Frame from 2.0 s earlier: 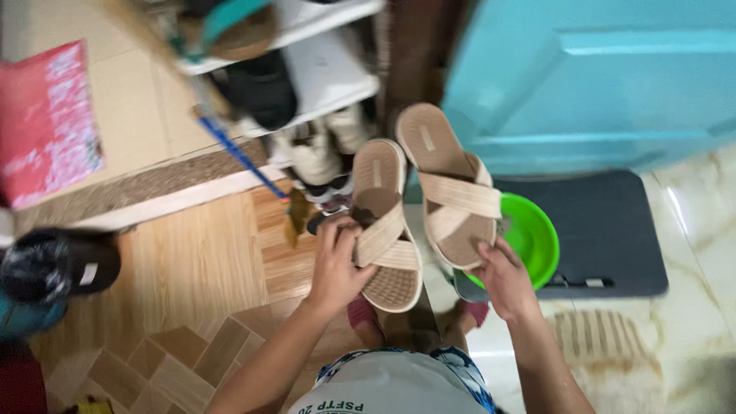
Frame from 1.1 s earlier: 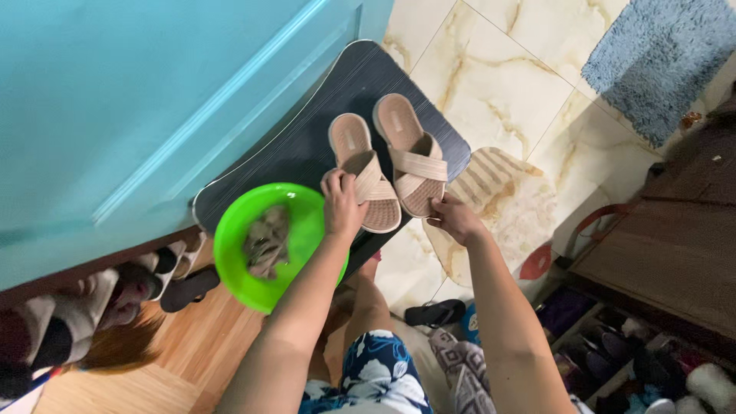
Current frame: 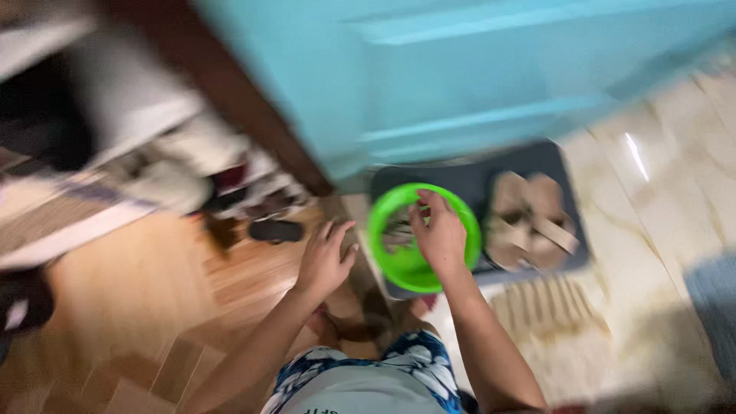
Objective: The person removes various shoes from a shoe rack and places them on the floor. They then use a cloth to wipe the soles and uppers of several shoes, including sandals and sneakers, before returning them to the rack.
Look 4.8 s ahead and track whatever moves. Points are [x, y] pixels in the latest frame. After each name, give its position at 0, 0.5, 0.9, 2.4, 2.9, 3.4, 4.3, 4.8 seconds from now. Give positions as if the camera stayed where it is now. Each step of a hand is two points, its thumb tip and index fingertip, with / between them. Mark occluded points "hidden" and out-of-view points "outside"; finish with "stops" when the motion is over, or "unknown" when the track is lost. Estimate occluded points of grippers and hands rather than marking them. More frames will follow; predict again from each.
black flat shoe with tan insole: hidden hidden hidden [62, 199] [116, 245] [306, 252] [497, 205] [513, 215]
black flat shoe with tan insole: hidden hidden hidden [154, 186] [168, 175] [374, 219] [532, 218] [552, 226]
left hand: [354, 246]/[350, 223] [110, 264]/[85, 243] [74, 218]/[33, 194] [94, 258]/[51, 257] [130, 329]/[108, 326] [296, 320]/[276, 306] [485, 257]/[491, 248] [445, 258]/[453, 236]
right hand: [413, 210]/[420, 194] [115, 189]/[115, 155] [20, 92]/[29, 58] [173, 259]/[200, 269] [181, 239]/[213, 249] [388, 288]/[415, 301] [509, 262]/[524, 255] [474, 239]/[486, 225]

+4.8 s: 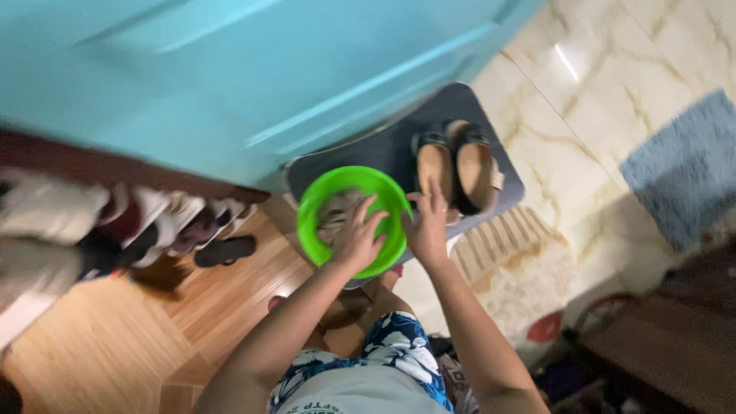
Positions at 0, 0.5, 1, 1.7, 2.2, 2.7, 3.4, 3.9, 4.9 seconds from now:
red fly swatters: hidden hidden outside outside [95, 160] [373, 230] [414, 144] [415, 134] [415, 134]
left hand: [382, 238]/[384, 215] [171, 295]/[142, 272] outside outside outside [248, 251]/[253, 234] [359, 156]/[360, 151] [354, 156]/[359, 158] outside
right hand: [403, 213]/[411, 197] [167, 278]/[154, 263] outside outside [207, 271]/[185, 211] [483, 239]/[471, 213] [404, 151]/[402, 153] [410, 160]/[409, 154] outside

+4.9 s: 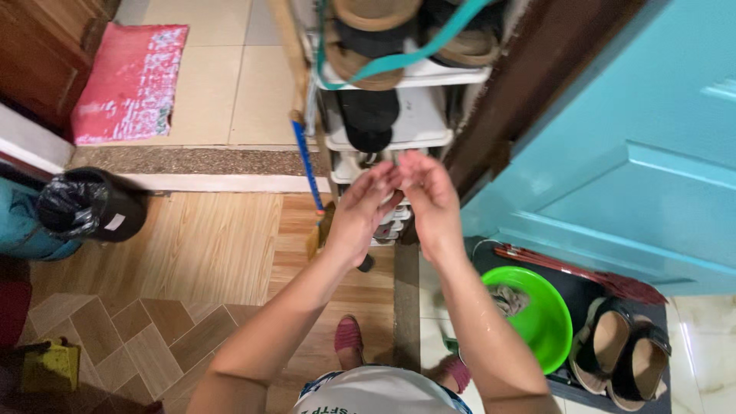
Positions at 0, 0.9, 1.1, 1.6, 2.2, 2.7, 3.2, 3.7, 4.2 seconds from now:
teal strap: [425, 48] [425, 48] [425, 48] [425, 48] [425, 48] [425, 48] [399, 36] [509, 170] [645, 314]
brown strapped sandal: [375, 9] outside outside [388, 42] [459, 198] [369, 227] [350, 233] [442, 266] [568, 351]
left hand: [381, 183]/[390, 163] [374, 130]/[356, 88] [374, 132]/[354, 91] [379, 126]/[344, 72] [474, 208]/[455, 146] [390, 245]/[392, 213] [369, 252]/[371, 225] [440, 287]/[455, 257] [554, 368]/[568, 347]
right hand: [405, 182]/[407, 157] [349, 42]/outside [352, 53]/outside [422, 72]/[430, 34] [510, 225]/[544, 183] [444, 33]/outside [416, 16]/outside [572, 152]/[576, 123] [698, 307]/[708, 294]

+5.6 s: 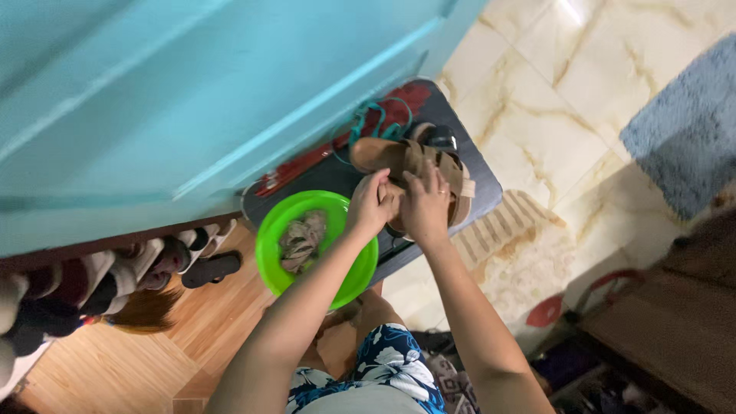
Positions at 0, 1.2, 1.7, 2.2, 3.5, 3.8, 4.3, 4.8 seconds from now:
brown strapped sandal: [414, 173] [438, 164] stops
brown strapped sandal: hidden outside outside [59, 340] [401, 129] [397, 119] [383, 129] [383, 129]
black plastic shoe stacker: outside outside outside outside [339, 215] [338, 212] [278, 232] outside
left hand: [391, 195]/[387, 171] outside outside outside [324, 232]/[310, 211] [321, 231]/[305, 212] [243, 269]/[230, 238] outside
right hand: [406, 198]/[407, 172] outside outside outside [398, 173]/[415, 180] [387, 162]/[386, 159] [301, 239]/[296, 226] outside

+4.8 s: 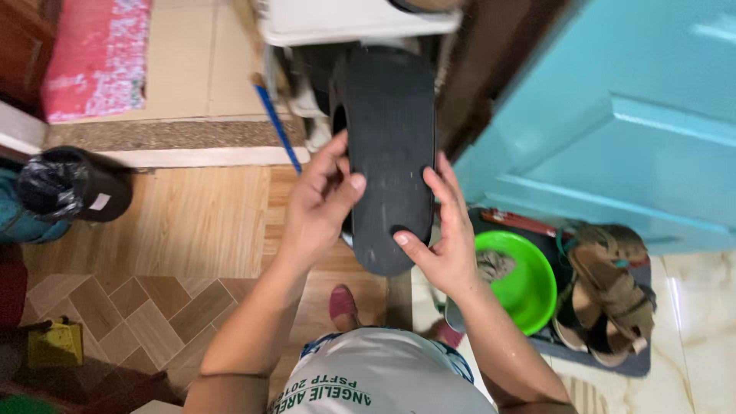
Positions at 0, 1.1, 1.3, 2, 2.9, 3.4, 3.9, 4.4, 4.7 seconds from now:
black plastic shoe stacker: [389, 159] [332, 14] stops
black double-buckle sandal: hidden outside outside [452, 50] [529, 271] [616, 286] [611, 273] [626, 291] [626, 291]
left hand: [366, 177]/[360, 129] [314, 94]/[311, 66] [345, 89]/[345, 60] [426, 145]/[380, 54] [529, 326]/[555, 286] [565, 321]/[608, 318] [568, 295]/[601, 292] [525, 249]/[561, 210] [447, 179]/[464, 128]
right hand: [397, 233]/[428, 170] outside outside [485, 162]/[478, 148] [523, 329]/[526, 319] [568, 328]/[581, 328] [566, 322]/[574, 318] [558, 239]/[574, 227] [467, 144]/[480, 119]

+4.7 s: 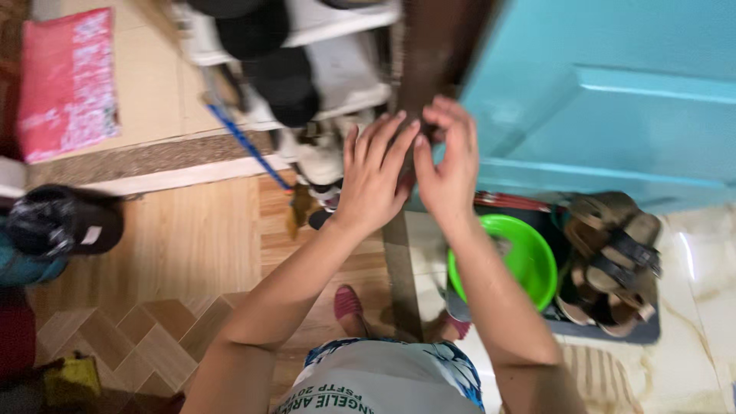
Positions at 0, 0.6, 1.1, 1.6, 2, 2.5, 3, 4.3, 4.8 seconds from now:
black double-buckle sandal: hidden outside [389, 31] [418, 69] [466, 128] [580, 229] [648, 236] [620, 245] [620, 245]
white sneaker: [319, 155] [319, 155] [319, 155] [319, 155] [319, 155] [319, 155] [319, 155] [319, 155] [294, 150]
white sneaker: [359, 134] [359, 134] [359, 134] [359, 134] [359, 134] [359, 134] [359, 134] [359, 134] [342, 135]
left hand: [409, 175]/[413, 122] [351, 80]/[339, 5] [345, 63]/[350, 6] [328, 11]/[328, 14] [379, 92]/[349, 44] [566, 258]/[556, 197] [627, 280]/[641, 250] [377, 219]/[374, 183] [313, 175]/[301, 141]
right hand: [421, 137]/[428, 110] [395, 32]/outside [418, 81]/[396, 60] [422, 154]/[443, 140] [475, 240]/[499, 233] [564, 301]/[583, 300] [624, 295]/[637, 292] [388, 201]/[385, 179] [339, 148]/[334, 109]

